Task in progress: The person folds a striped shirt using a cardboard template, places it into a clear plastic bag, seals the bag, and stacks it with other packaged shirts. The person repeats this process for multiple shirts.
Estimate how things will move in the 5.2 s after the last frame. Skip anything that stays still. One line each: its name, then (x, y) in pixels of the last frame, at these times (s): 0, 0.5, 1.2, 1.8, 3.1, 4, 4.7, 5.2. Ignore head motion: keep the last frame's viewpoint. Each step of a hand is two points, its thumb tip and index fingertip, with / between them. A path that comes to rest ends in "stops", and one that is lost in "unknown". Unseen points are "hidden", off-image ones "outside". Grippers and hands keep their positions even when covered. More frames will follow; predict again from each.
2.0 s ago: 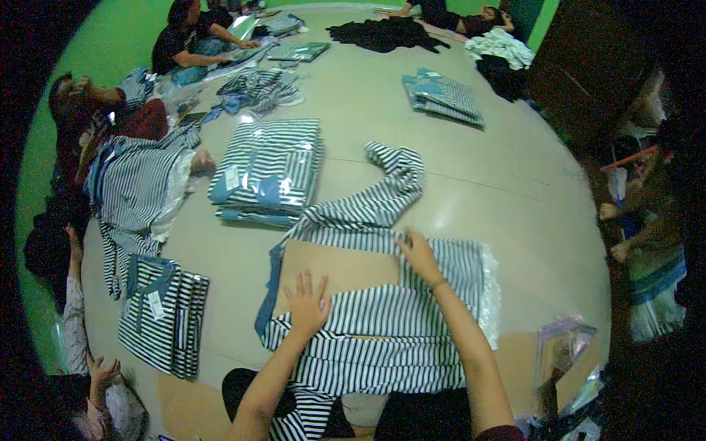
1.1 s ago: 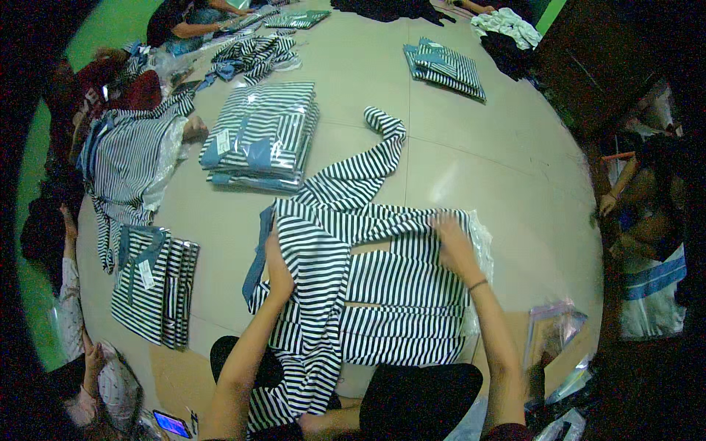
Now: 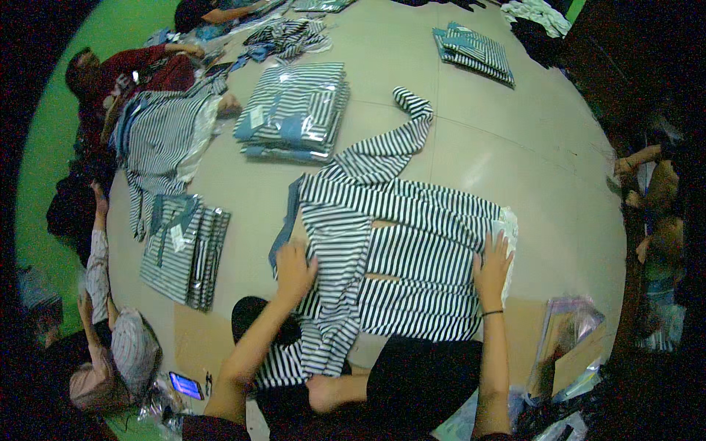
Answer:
striped shirt with blue collar and lace hem: (386, 256) (373, 276) (359, 314) (370, 276) (388, 252) (353, 240) (358, 246) (363, 252)
left hand: (315, 260)/(301, 243) (336, 364)/(333, 351) (322, 382)/(325, 374) (329, 387)/(339, 361) (374, 285)/(374, 277) (325, 288)/(320, 282) (353, 204)/(353, 184) (325, 224)/(322, 204)
right hand: (473, 258)/(490, 236) (333, 372)/(338, 357) (366, 383)/(367, 373) (350, 379)/(346, 367) (425, 222)/(429, 211) (350, 207)/(353, 197) (346, 312)/(340, 309) (388, 298)/(384, 289)

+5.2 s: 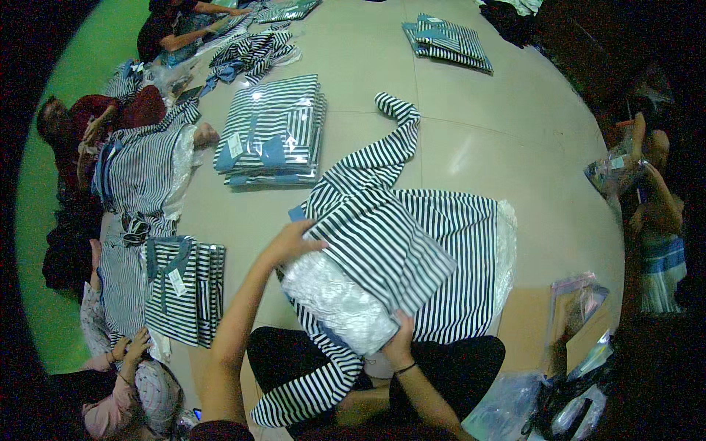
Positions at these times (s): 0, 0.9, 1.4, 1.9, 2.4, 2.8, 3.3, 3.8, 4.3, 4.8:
striped shirt with blue collar and lace hem: (366, 268) (406, 278) (411, 295) (406, 355) (399, 372) (405, 403) (477, 337) (454, 369) (464, 359) (490, 351)
left hand: (324, 247)/(317, 225) (399, 285)/(403, 266) (385, 334)/(373, 315) (410, 421)/(425, 407) (407, 413)/(399, 388) (383, 371)/(381, 349) (373, 406)/(373, 412) (412, 420)/(432, 400) (403, 404)/(415, 371) (377, 393)/(407, 397)
right hand: (397, 308)/(392, 299) (400, 301)/(406, 284) (416, 317)/(411, 299) (420, 387)/(417, 352) (404, 419)/(403, 374) (408, 418)/(412, 374) (482, 374)/(474, 374) (455, 381)/(446, 372) (471, 375)/(457, 363) (499, 377)/(480, 362)

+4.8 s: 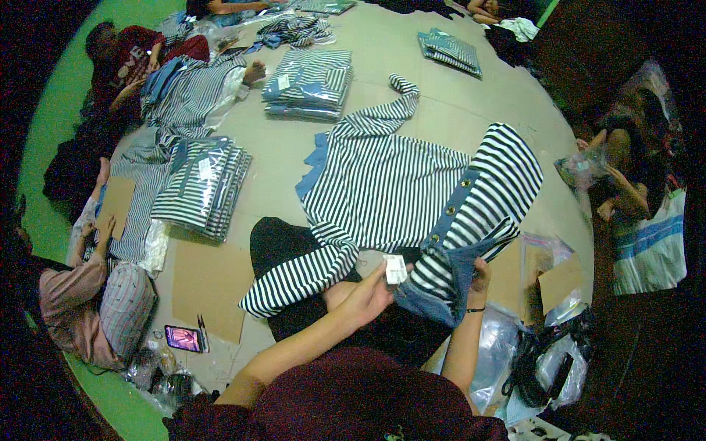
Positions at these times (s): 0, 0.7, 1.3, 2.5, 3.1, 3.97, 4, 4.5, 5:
striped shirt with blue collar and lace hem: (469, 220) (428, 251) (549, 383) (536, 374) (552, 367) (472, 265) (467, 263) (428, 261) (417, 247)
clear plastic bag: hidden (490, 354) (468, 361) (474, 355) (482, 348) (413, 146) (414, 152) (381, 171) (372, 162)
left hand: (375, 260)/(402, 262) (408, 245)/(408, 225) (443, 353)/(458, 339) (465, 333)/(465, 321) (476, 343)/(480, 344) (374, 201)/(385, 195) (370, 206)/(381, 199) (378, 204)/(380, 197) (393, 191)/(388, 191)
right hand: (480, 261)/(462, 248) (428, 284)/(419, 269) (493, 392)/(496, 383) (470, 408)/(471, 403) (490, 378)/(492, 371) (469, 297)/(477, 283) (464, 295)/(474, 279) (433, 286)/(440, 272) (425, 263)/(424, 257)

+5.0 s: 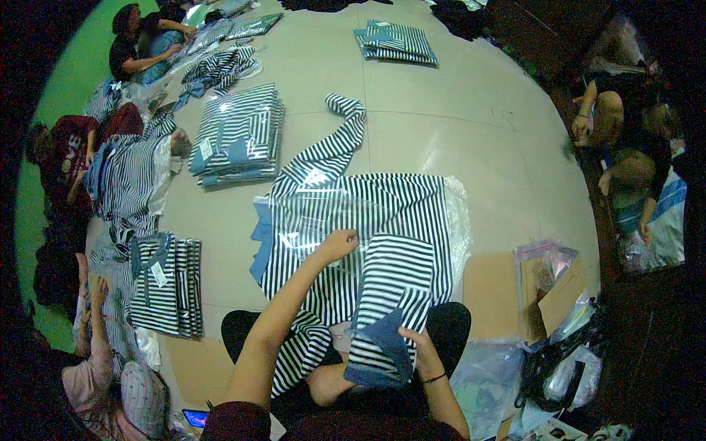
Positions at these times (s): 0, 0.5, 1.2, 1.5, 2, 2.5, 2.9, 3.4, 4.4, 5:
striped shirt with blue collar and lace hem: (392, 309) (382, 323) (400, 287) (389, 253) (365, 247) (371, 239) (379, 242) (380, 247) (375, 254) (364, 253)
clear plastic bag: (320, 226) (357, 227) (415, 228) (393, 217) (369, 240) (372, 239) (380, 242) (380, 247) (375, 251) (364, 247)
left hand: (357, 242)/(352, 242) (361, 281)/(362, 273) (346, 348)/(333, 296) (350, 322)/(341, 290) (347, 288)/(354, 288) (353, 275)/(357, 279) (348, 269)/(352, 268) (347, 268)/(338, 269) (337, 259)/(331, 262) (321, 242)/(307, 242)
right hand: (401, 332)/(404, 313) (399, 330)/(390, 323) (403, 335)/(412, 302) (405, 294)/(407, 254) (373, 280)/(385, 246) (381, 270)/(388, 236) (375, 268)/(381, 238) (354, 303)/(349, 276) (417, 236)/(424, 232) (407, 247)/(416, 244)

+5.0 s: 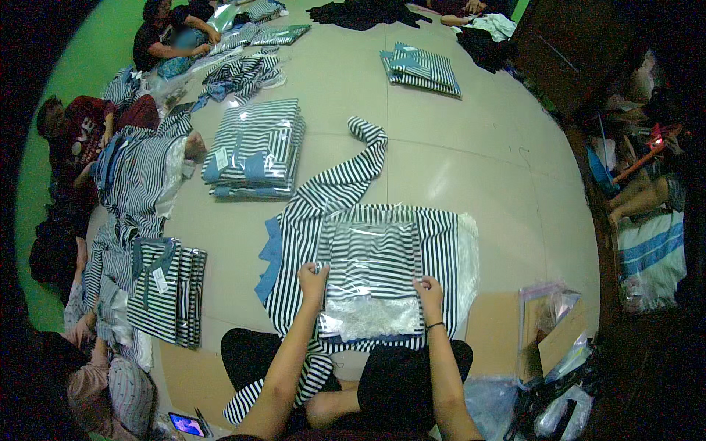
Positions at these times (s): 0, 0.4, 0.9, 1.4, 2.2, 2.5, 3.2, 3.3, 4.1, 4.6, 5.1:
striped shirt with blue collar and lace hem: (372, 283) (366, 281) (371, 279) (369, 278) (367, 268) (369, 265) (369, 326) (381, 272) (371, 243) stops
clear plastic bag: (372, 278) (366, 275) (371, 275) (369, 276) (367, 268) (369, 265) (370, 315) (382, 266) (371, 246) stops
left hand: (330, 268)/(315, 266) (337, 253)/(322, 237) (325, 212)/(326, 212) (338, 236)/(328, 215) (308, 309)/(311, 313) (312, 293)/(314, 300) (241, 193)/(248, 205) (242, 216)/(255, 224) (317, 300)/(319, 303) (312, 301)/(315, 304) (305, 299)/(304, 305)
right hand: (415, 281)/(424, 278) (390, 255)/(407, 234) (422, 210)/(422, 212) (399, 239)/(412, 219) (412, 318)/(410, 319) (413, 309)/(410, 312) (518, 233)/(506, 222) (521, 246)/(512, 233) (325, 312)/(327, 310) (318, 312)/(318, 310) (501, 330)/(509, 327)

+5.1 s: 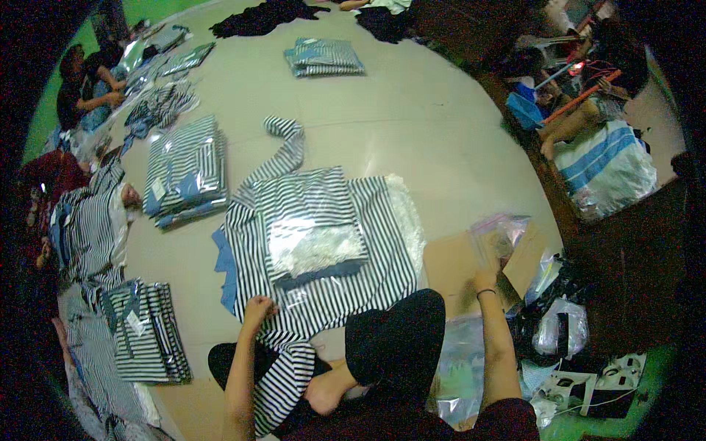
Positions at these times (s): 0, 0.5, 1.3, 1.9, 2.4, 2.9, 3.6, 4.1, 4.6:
striped shirt with blue collar and lace hem: (311, 226) (310, 226) (311, 232) (313, 238) (314, 238) (312, 225) (310, 266) (311, 267) (306, 262)
clear plastic bag: (311, 230) (310, 229) (311, 232) (313, 238) (314, 238) (312, 225) (310, 266) (311, 267) (306, 262)
left hand: (269, 299)/(271, 304) (270, 300)/(267, 290) (273, 303)/(272, 299) (274, 279)/(267, 281) (294, 300)/(284, 283) (280, 272)/(260, 258) (309, 270)/(299, 249) (308, 268)/(299, 248) (289, 254)/(276, 235)
right hand: (464, 271)/(471, 267) (377, 274)/(372, 271) (374, 284)/(371, 279) (366, 259)/(374, 258) (328, 296)/(323, 268) (360, 257)/(363, 235) (316, 269)/(320, 245) (316, 268)/(319, 245) (320, 257)/(328, 234)

